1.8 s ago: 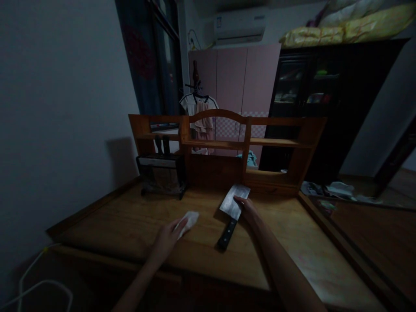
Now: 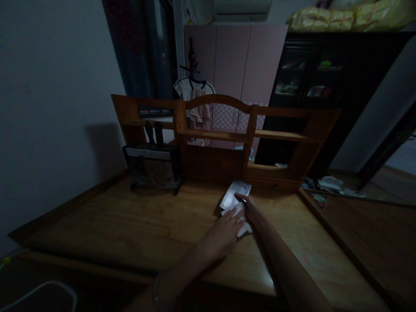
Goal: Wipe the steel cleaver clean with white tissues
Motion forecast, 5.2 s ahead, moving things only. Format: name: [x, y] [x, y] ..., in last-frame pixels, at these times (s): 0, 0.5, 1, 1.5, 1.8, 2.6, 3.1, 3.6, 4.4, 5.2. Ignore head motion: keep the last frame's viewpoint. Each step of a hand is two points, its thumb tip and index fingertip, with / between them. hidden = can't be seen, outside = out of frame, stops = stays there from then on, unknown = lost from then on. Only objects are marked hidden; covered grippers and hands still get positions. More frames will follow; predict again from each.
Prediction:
white tissue: [239, 219] [235, 235] [228, 247] [232, 222] [231, 239] [226, 234] [221, 248] [232, 221] [225, 227] [224, 249]
left hand: [236, 231]/[249, 219] [219, 260]/[241, 232] [219, 262]/[226, 245] [233, 243]/[247, 222] [227, 267]/[246, 244] [225, 255]/[242, 235] [207, 276]/[230, 245] [229, 242]/[240, 217] [224, 247]/[236, 227] [225, 277]/[235, 251]

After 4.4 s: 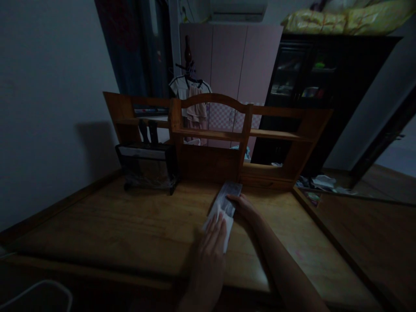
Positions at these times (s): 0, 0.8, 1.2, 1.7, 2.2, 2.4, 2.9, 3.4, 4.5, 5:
steel cleaver with black handle: [225, 206] [223, 208] [226, 197] [223, 203] [223, 208] [222, 208] [221, 206] [221, 205] [231, 204] [233, 206]
white tissue: [220, 226] [219, 248] [222, 214] [221, 222] [213, 239] [212, 243] [203, 242] [190, 242] [208, 241] [221, 231]
left hand: [219, 245]/[231, 225] [220, 276]/[229, 249] [224, 244]/[233, 218] [221, 244]/[231, 222] [201, 268]/[226, 243] [199, 270]/[226, 248] [189, 267]/[215, 248] [178, 261]/[199, 240] [211, 257]/[219, 245] [219, 247]/[230, 226]
right hand: [228, 196]/[229, 194] [228, 196]/[229, 194] [228, 197]/[229, 195] [227, 197]/[229, 194] [228, 197]/[228, 193] [228, 196]/[228, 193] [228, 196]/[228, 192] [229, 195]/[229, 191] [251, 184]/[236, 185] unknown

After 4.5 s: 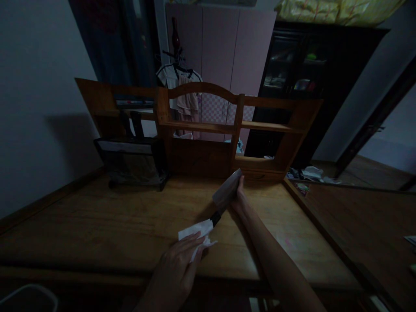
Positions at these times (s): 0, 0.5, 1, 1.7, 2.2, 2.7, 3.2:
steel cleaver with black handle: [223, 198] [224, 200] [226, 202] [222, 196] [221, 198] [216, 191] [217, 198]
white tissue: [198, 237] [211, 226] [198, 244] [216, 220] [207, 231] [219, 204] [211, 220]
left hand: [200, 253]/[209, 240] [209, 242]/[220, 221] [191, 270]/[208, 245] [210, 233]/[225, 216] [192, 248]/[209, 227] [212, 222]/[220, 205] [201, 240]/[217, 218]

